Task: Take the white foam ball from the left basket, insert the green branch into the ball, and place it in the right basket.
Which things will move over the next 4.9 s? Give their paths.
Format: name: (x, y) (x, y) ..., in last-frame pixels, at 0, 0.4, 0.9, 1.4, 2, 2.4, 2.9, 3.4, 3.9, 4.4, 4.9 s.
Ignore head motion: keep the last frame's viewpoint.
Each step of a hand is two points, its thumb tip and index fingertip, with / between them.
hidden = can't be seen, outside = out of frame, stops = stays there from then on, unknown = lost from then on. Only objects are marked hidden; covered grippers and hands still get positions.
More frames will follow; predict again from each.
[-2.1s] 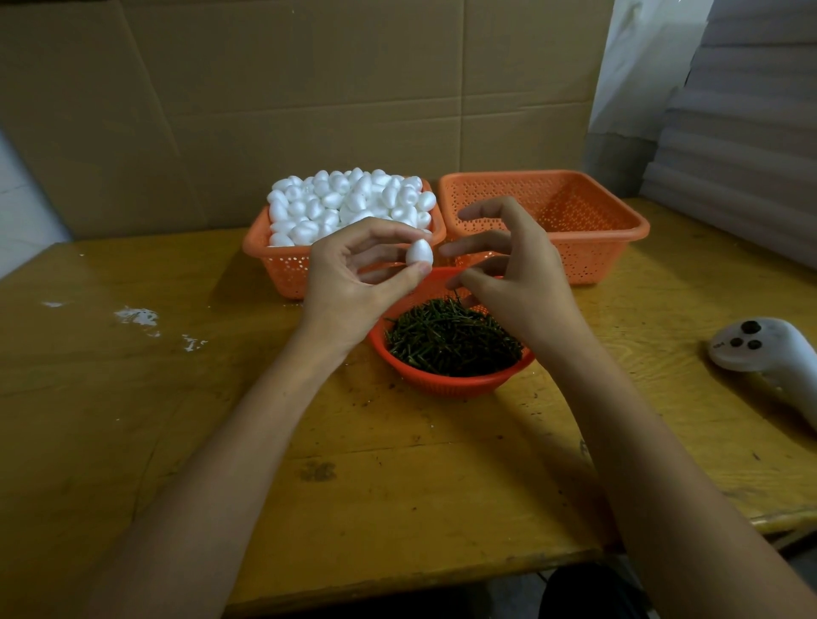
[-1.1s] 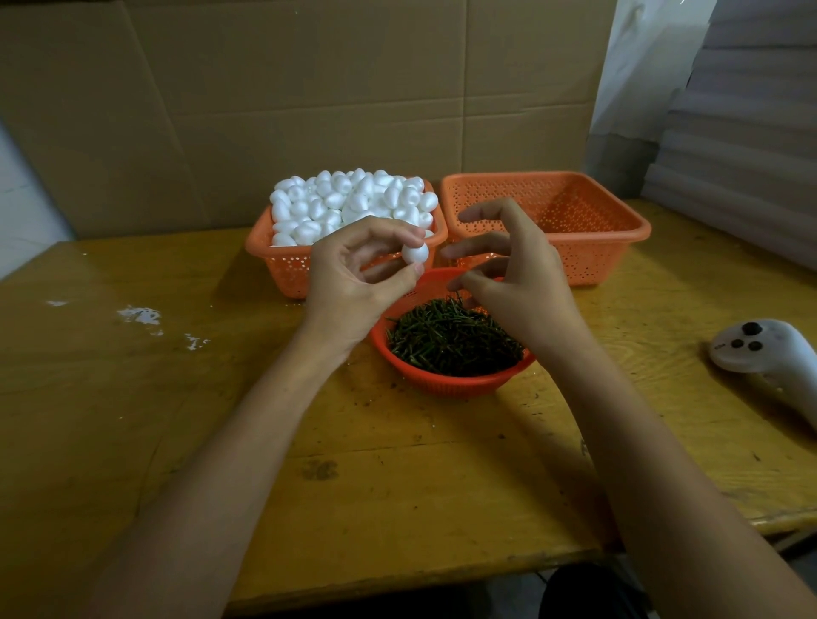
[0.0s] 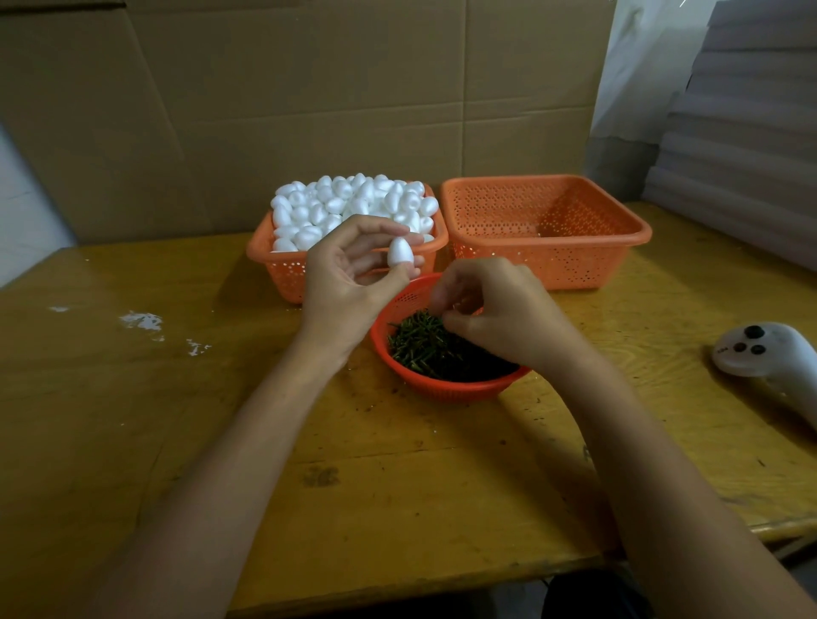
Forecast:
short green branch: hidden hidden hidden hidden hidden hidden (440, 303) (443, 280) (448, 271) (443, 268) (431, 265)
left hand: (415, 266)/(405, 237) (410, 266)/(411, 241) (414, 269)/(409, 239) (417, 260)/(414, 236) (418, 268)/(411, 240) (417, 265)/(411, 236) (411, 262)/(409, 232) (409, 263)/(411, 236) (407, 258)/(407, 231) (404, 252)/(399, 231) (400, 249)/(394, 240)
right hand: (449, 320)/(435, 305) (429, 358)/(418, 345) (447, 351)/(429, 339) (458, 336)/(434, 327) (468, 334)/(435, 325) (457, 331)/(437, 322) (450, 303)/(432, 298) (445, 284)/(444, 279) (449, 273)/(456, 270) (444, 278)/(461, 273) (436, 278)/(455, 275)

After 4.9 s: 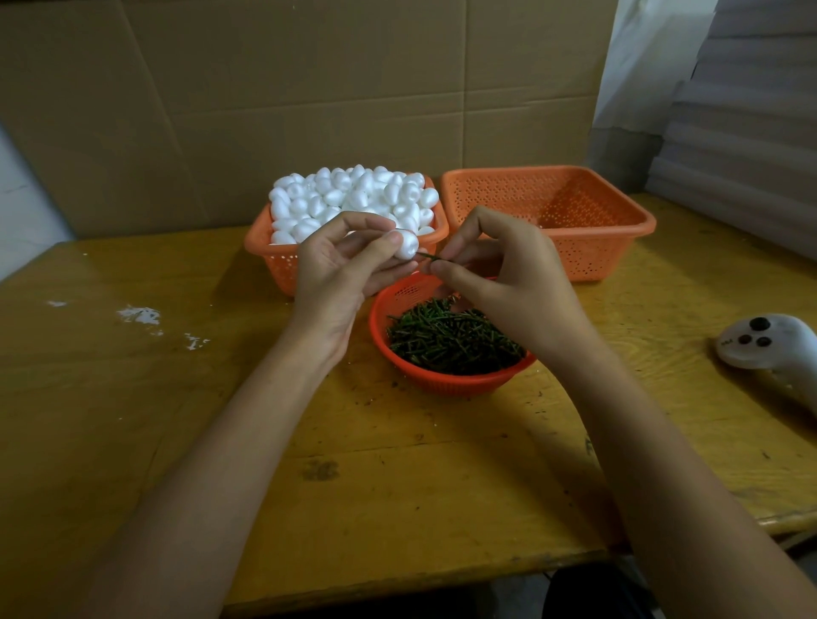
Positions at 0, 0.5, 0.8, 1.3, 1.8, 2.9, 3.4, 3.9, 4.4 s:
white foam ball: (403, 244) (402, 245) (406, 247) (410, 245) (416, 246) (420, 248) (424, 249) (429, 257) (428, 255)
left hand: (400, 240)/(393, 231) (397, 240)/(392, 234) (406, 244)/(399, 224) (412, 249)/(400, 223) (415, 248)/(410, 222) (420, 249)/(417, 224) (426, 254)/(420, 225) (436, 268)/(423, 240) (434, 264)/(419, 236)
right hand: (436, 270)/(455, 266) (438, 267)/(455, 262) (438, 270)/(455, 260) (434, 271)/(452, 260) (432, 279)/(451, 260) (432, 278)/(453, 264) (433, 280)/(455, 265) (433, 288)/(453, 267) (433, 288)/(453, 263)

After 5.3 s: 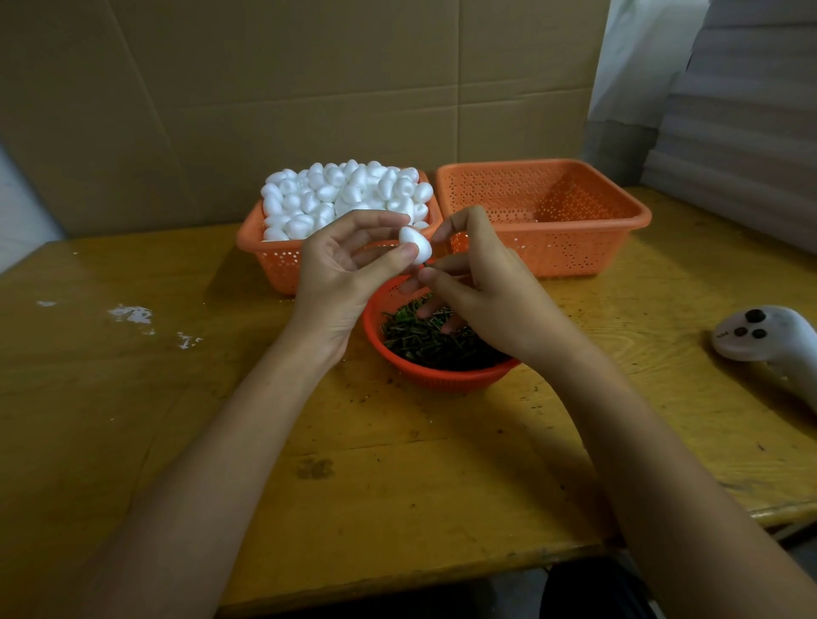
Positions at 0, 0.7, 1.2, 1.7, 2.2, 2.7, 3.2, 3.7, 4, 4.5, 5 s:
white foam ball: (415, 245) (416, 241) (417, 240) (416, 241) (411, 241) (429, 220) (519, 166) (548, 179) (545, 188) (540, 200) (533, 207)
short green branch: (425, 265) (426, 262) (427, 260) (427, 260) (428, 257) (441, 239) (528, 186) (555, 194) (552, 200) (549, 211) (546, 213)
left hand: (414, 248)/(403, 224) (409, 246)/(401, 221) (411, 247)/(402, 220) (410, 248)/(401, 223) (407, 249)/(396, 227) (342, 210)/(343, 207) (360, 262)/(337, 227) (359, 261)/(339, 229) (364, 269)/(344, 218) stops
right hand: (428, 274)/(443, 249) (430, 270)/(448, 247) (431, 269)/(449, 246) (429, 271)/(448, 257) (430, 265)/(448, 250) (445, 247)/(458, 243) (528, 191)/(540, 194) (555, 192)/(566, 195) (555, 203)/(563, 204) (550, 211)/(555, 208) (550, 211)/(557, 210)

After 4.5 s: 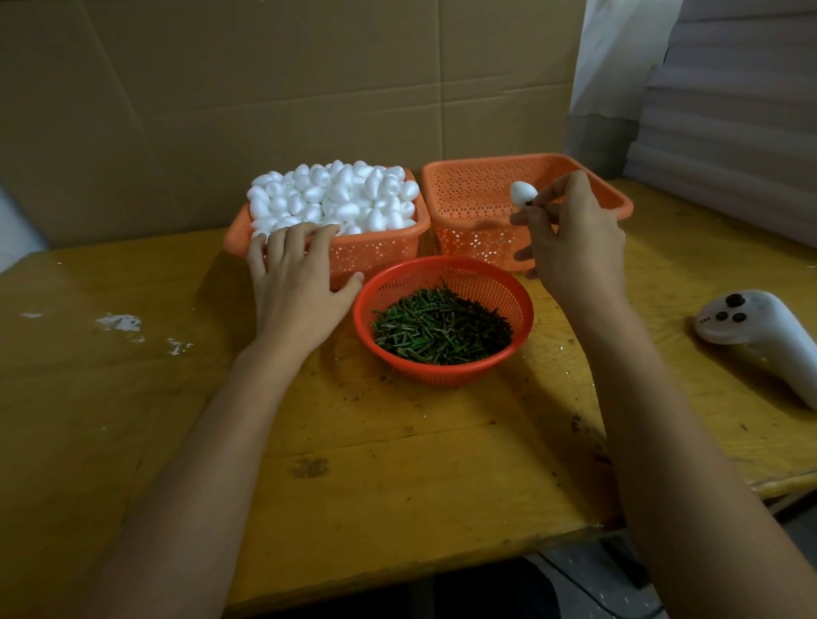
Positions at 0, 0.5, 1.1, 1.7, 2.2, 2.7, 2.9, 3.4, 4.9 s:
white foam ball: (523, 194) (517, 201) (494, 208) hidden hidden hidden hidden hidden hidden
short green branch: (532, 204) (530, 206) (514, 209) hidden hidden hidden hidden hidden hidden
left hand: (363, 269)/(330, 224) (358, 267)/(329, 220) (349, 274)/(330, 226) (347, 265)/(323, 224) (344, 267)/(320, 221) (354, 261)/(335, 219) (353, 262)/(331, 223) (351, 265)/(330, 230) (353, 245)/(341, 222)
right hand: (534, 205)/(539, 201) (534, 205)/(540, 203) (532, 202)/(530, 193) (514, 218)/(512, 191) (500, 218)/(504, 191) (496, 214)/(503, 189) (494, 211)/(504, 186) (497, 212)/(507, 187) (493, 205)/(505, 182)

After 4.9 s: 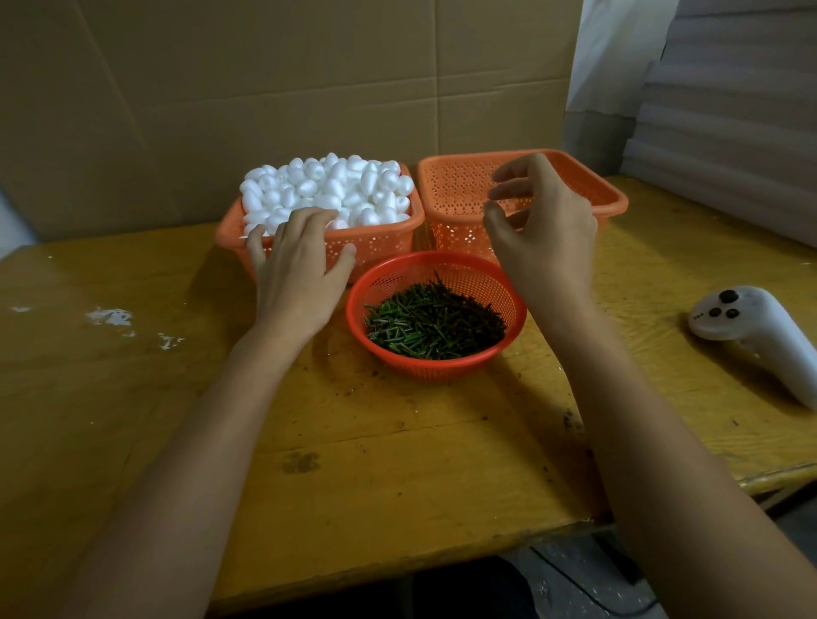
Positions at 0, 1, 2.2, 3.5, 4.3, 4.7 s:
left hand: (346, 239)/(334, 216) (334, 222)/(328, 211) (352, 273)/(341, 249) (363, 280)/(353, 255) (367, 290)/(356, 260) (365, 289)/(356, 259)
right hand: (487, 199)/(499, 175) (480, 207)/(489, 185) (413, 284)/(431, 295) (416, 309)/(412, 308) stops

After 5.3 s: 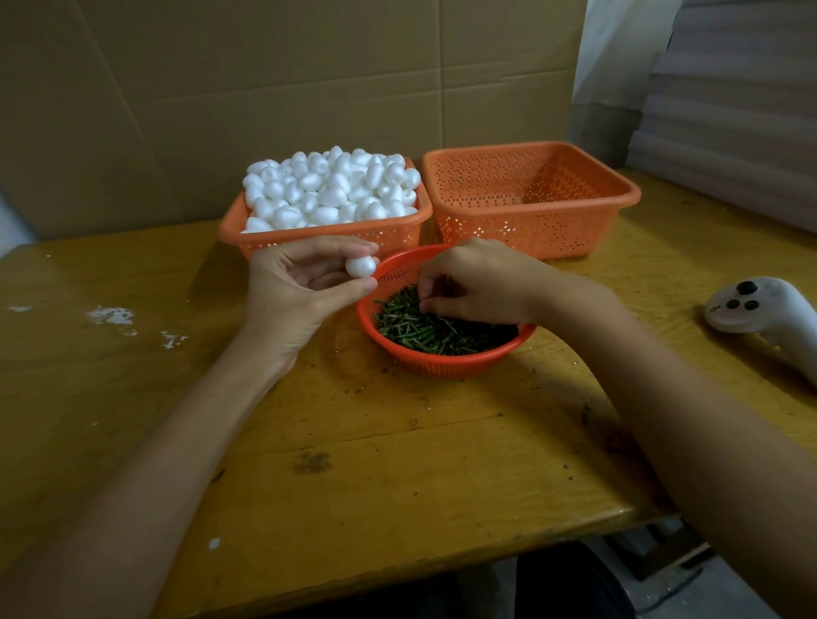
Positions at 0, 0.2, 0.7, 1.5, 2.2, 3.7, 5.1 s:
left hand: (374, 285)/(366, 253) (375, 285)/(366, 254) (373, 276)/(362, 251) (369, 266)/(356, 230) (354, 256)/(344, 220) (362, 265)/(338, 224) (360, 260)/(349, 234)

